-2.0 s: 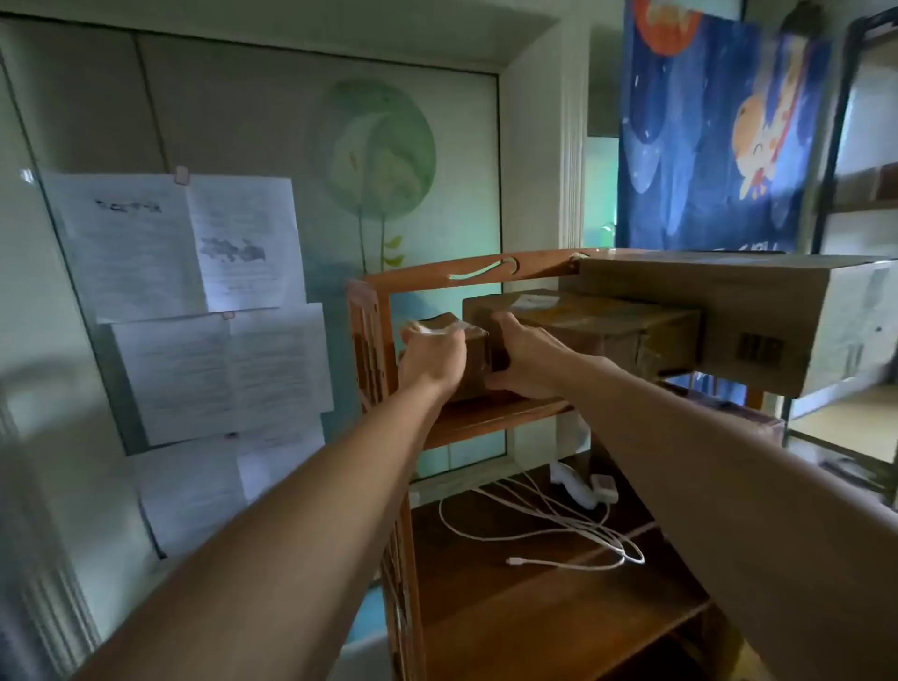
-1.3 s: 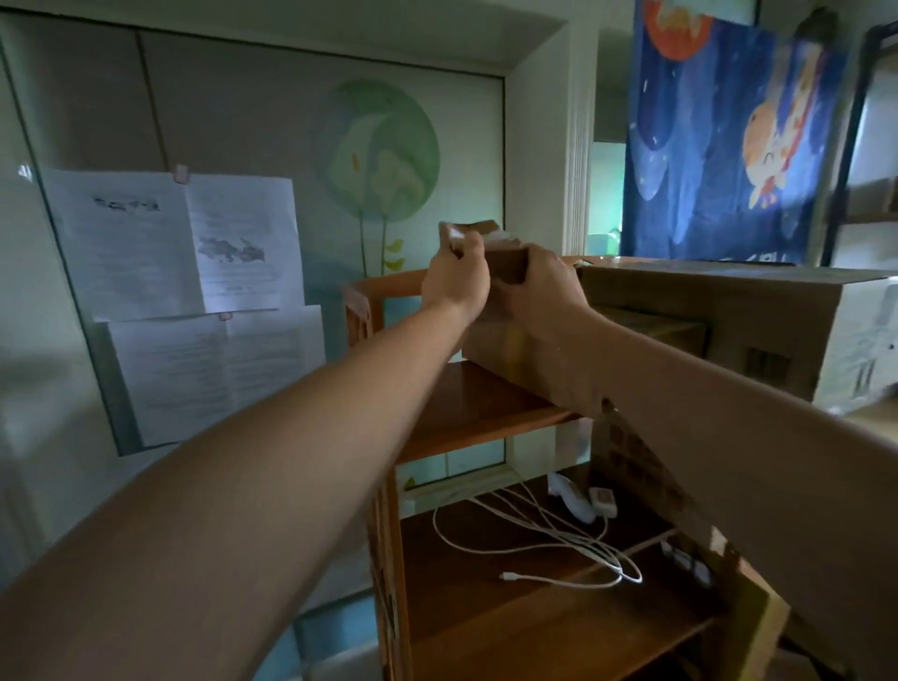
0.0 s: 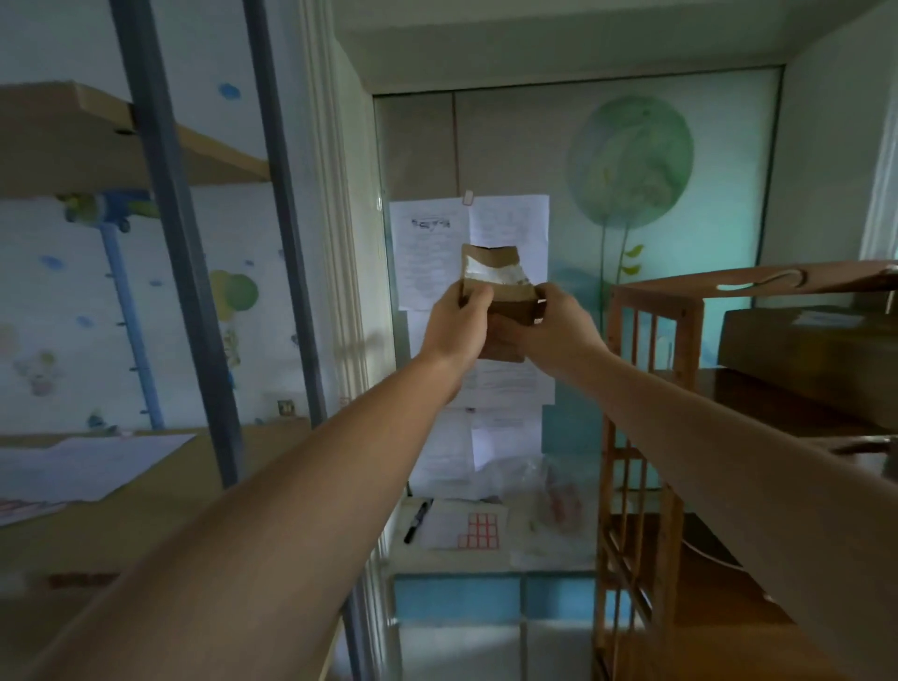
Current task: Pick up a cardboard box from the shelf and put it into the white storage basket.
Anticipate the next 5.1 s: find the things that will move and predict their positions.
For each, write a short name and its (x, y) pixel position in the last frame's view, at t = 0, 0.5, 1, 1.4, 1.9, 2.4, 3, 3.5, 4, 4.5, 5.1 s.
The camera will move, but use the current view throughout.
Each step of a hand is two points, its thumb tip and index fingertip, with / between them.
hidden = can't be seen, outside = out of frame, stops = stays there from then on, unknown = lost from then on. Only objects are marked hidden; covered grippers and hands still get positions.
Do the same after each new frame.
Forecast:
narrow cardboard box with white label: (500, 296) (447, 311) (439, 364) (441, 373) (224, 417) outside outside outside outside outside outside
left hand: (485, 284)/(495, 286) (429, 376)/(433, 324) (423, 391)/(420, 368) (433, 412)/(418, 385) (220, 477)/(185, 434) outside outside outside outside outside outside
right hand: (485, 311)/(515, 300) (458, 358)/(479, 333) (446, 401)/(469, 359) (456, 420)/(470, 363) (258, 471)/(273, 395) outside outside outside outside outside outside

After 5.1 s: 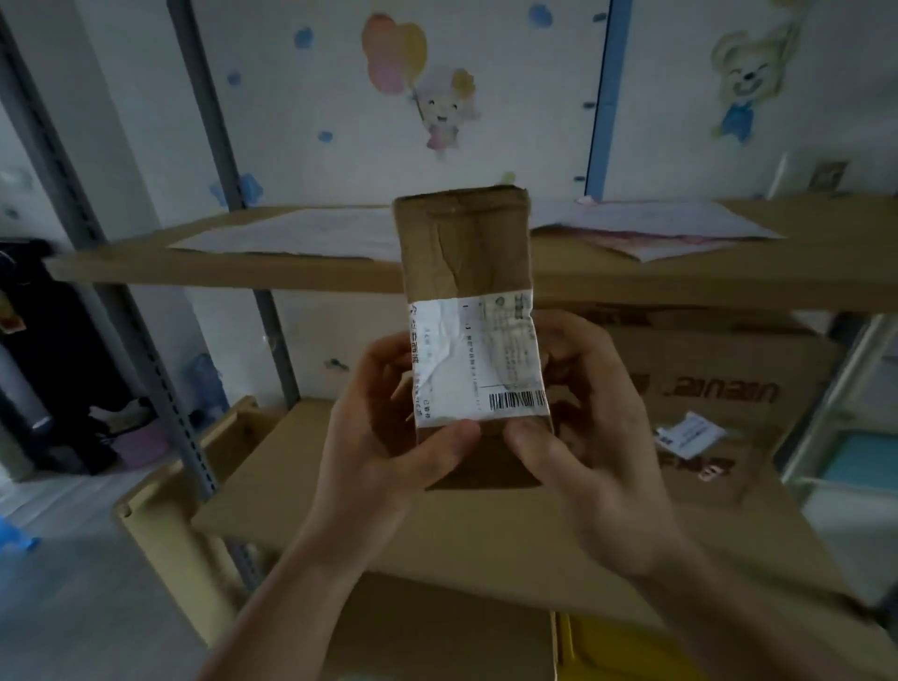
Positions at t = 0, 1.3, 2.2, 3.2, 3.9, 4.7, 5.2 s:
narrow cardboard box with white label: (473, 341) outside outside outside outside outside outside
left hand: (484, 413)/(440, 331) outside outside outside outside outside outside
right hand: (506, 414)/(525, 323) outside outside outside outside outside outside

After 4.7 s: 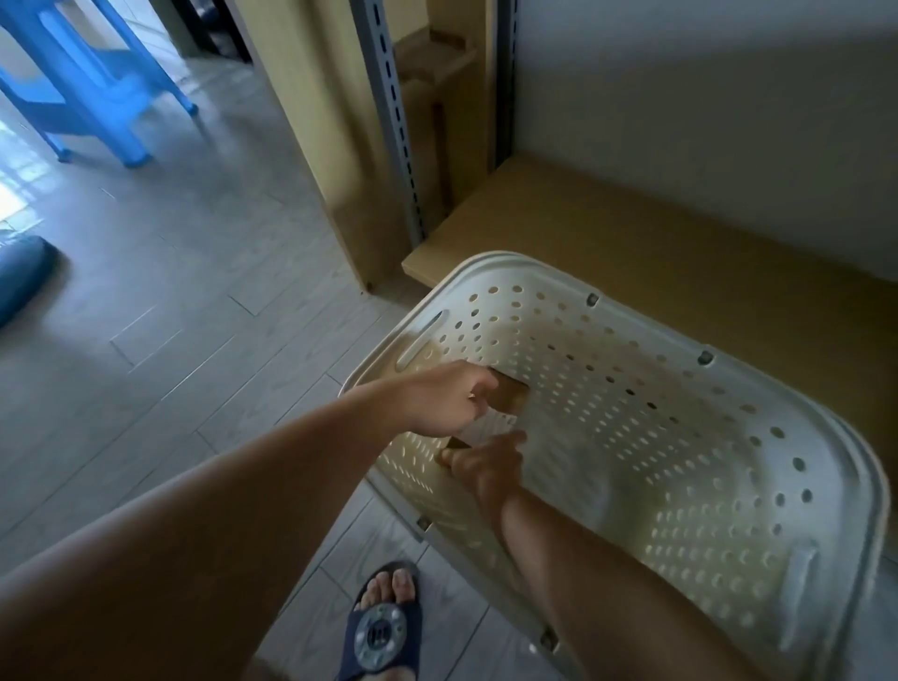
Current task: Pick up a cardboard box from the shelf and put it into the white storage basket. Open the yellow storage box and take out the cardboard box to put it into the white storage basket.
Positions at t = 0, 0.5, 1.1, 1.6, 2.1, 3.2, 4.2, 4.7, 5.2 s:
narrow cardboard box with white label: (490, 411) (482, 417) (486, 427) (510, 443) (510, 443) (510, 443) (510, 443) (510, 443) hidden
left hand: (485, 397)/(493, 375) (435, 425)/(449, 424) (479, 419)/(489, 384) (615, 407)/(660, 317) outside unknown
right hand: (444, 460)/(504, 436) (455, 429)/(507, 432) (473, 476)/(519, 420) (669, 564)/(714, 391) unknown

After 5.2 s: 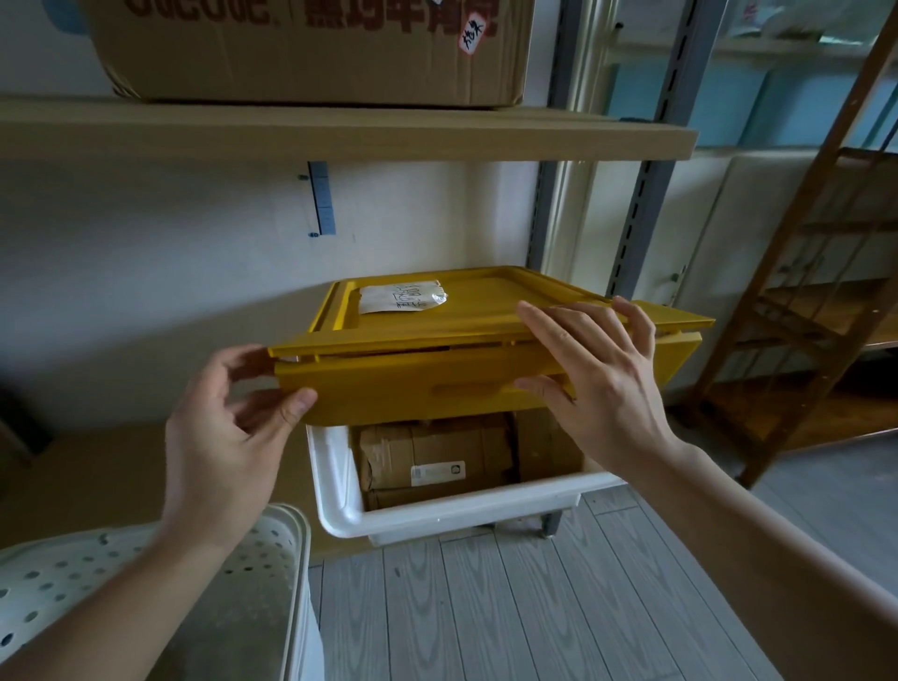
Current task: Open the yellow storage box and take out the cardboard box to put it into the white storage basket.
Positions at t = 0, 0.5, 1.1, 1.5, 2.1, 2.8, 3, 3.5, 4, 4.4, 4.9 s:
yellow folding storage box lid: (484, 362) (487, 324) (479, 292) (484, 294) (468, 292) stops
square taped cardboard box with white label: hidden (496, 366) (496, 366) (496, 366) (496, 366) (496, 366) (497, 362) (501, 381) (502, 432) (405, 458) (97, 452)
left hand: (312, 397)/(280, 350) (320, 346)/(313, 318) (322, 320)/(312, 308) (332, 336)/(307, 301) (403, 415)/(401, 383) (485, 377)/(456, 332) (490, 373)/(454, 341) (464, 352)/(454, 374) (449, 411)/(448, 398) (321, 475)/(339, 424) (8, 489)/(3, 431)
right hand: (522, 372)/(534, 305) (524, 312)/(522, 277) (509, 272)/(505, 236) (512, 287)/(522, 233) (496, 413)/(514, 344) (514, 366)/(549, 338) (509, 354)/(542, 332) (514, 369)/(552, 337) (548, 399)/(556, 386) (455, 440)/(467, 385) (179, 420)/(208, 350)

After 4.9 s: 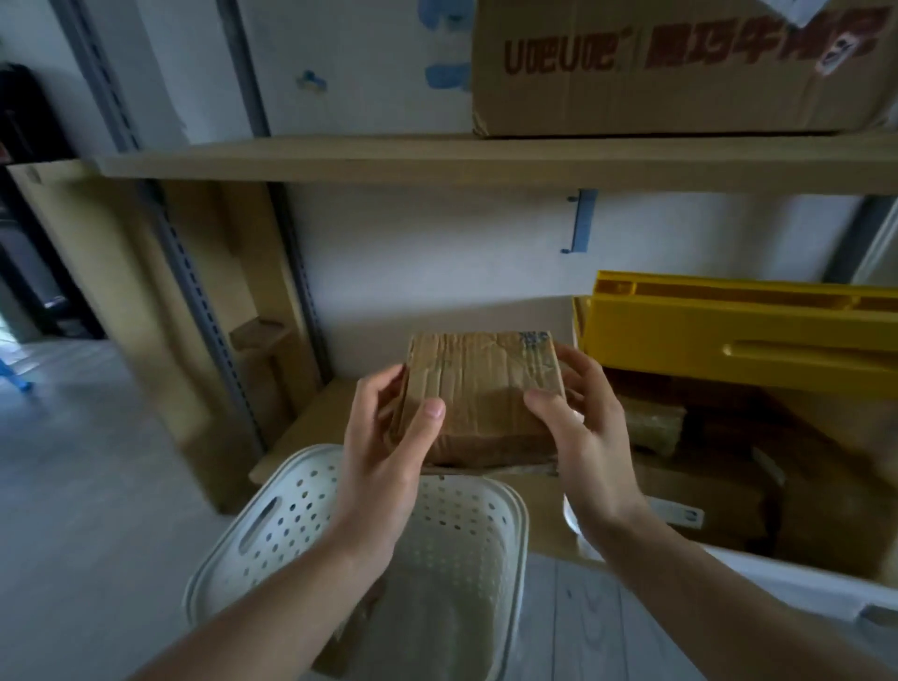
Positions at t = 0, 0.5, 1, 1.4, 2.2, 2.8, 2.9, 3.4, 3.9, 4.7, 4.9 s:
square taped cardboard box with white label: (481, 397) (411, 395) (412, 398) (430, 402) (427, 409) (428, 399) (429, 399) (430, 395) (423, 406) (440, 391) (438, 393)
left hand: (444, 407)/(425, 367) (358, 391)/(357, 355) (392, 398)/(375, 369) (406, 397)/(396, 358) (433, 419)/(410, 367) (404, 395)/(423, 373) (421, 398)/(420, 379) (398, 412)/(386, 354) (400, 393)/(385, 362) (425, 412)/(390, 349) (412, 402)/(389, 379)
right hand: (531, 390)/(544, 340) (446, 390)/(453, 361) (431, 413)/(442, 388) (469, 409)/(461, 412) (462, 401)/(457, 403) (446, 397)/(444, 395) (449, 399)/(449, 402) (460, 393)/(468, 356) (458, 401)/(464, 363) (484, 385)/(482, 378) (480, 383)/(495, 364)

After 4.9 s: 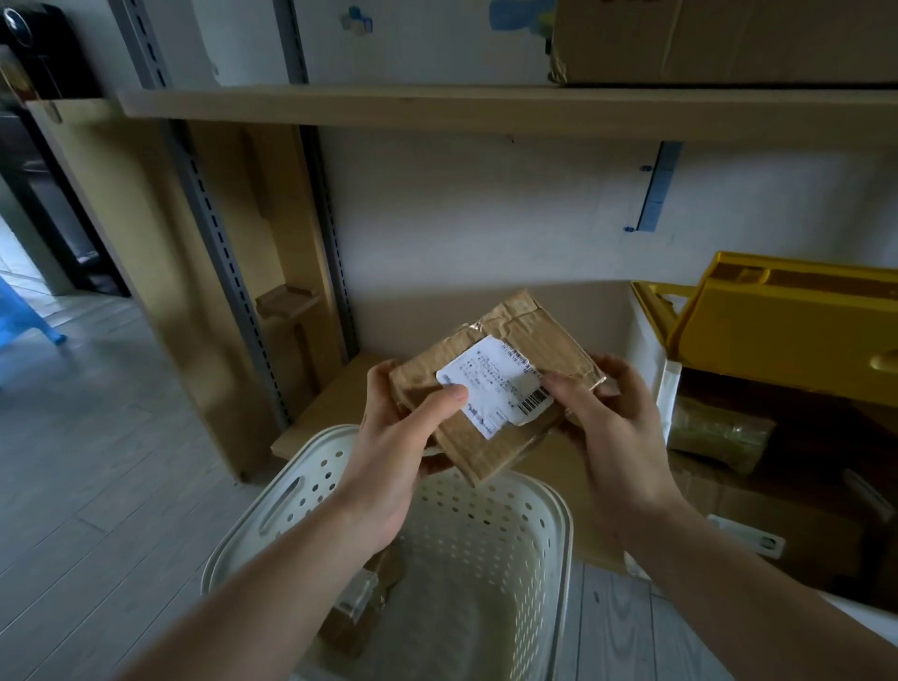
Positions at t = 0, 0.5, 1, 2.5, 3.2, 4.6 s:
square taped cardboard box with white label: (495, 388) (529, 426) (522, 438) (492, 390) (492, 394) (392, 547)
left hand: (467, 397)/(436, 366) (516, 457)/(483, 376) (496, 400)/(474, 391) (428, 361)/(430, 352) (428, 365)/(430, 357) (369, 520)/(375, 530)
right hand: (546, 379)/(562, 357) (525, 399)/(573, 360) (532, 381)/(548, 366) (549, 374)/(547, 332) (550, 381)/(549, 335) (411, 534)/(415, 534)

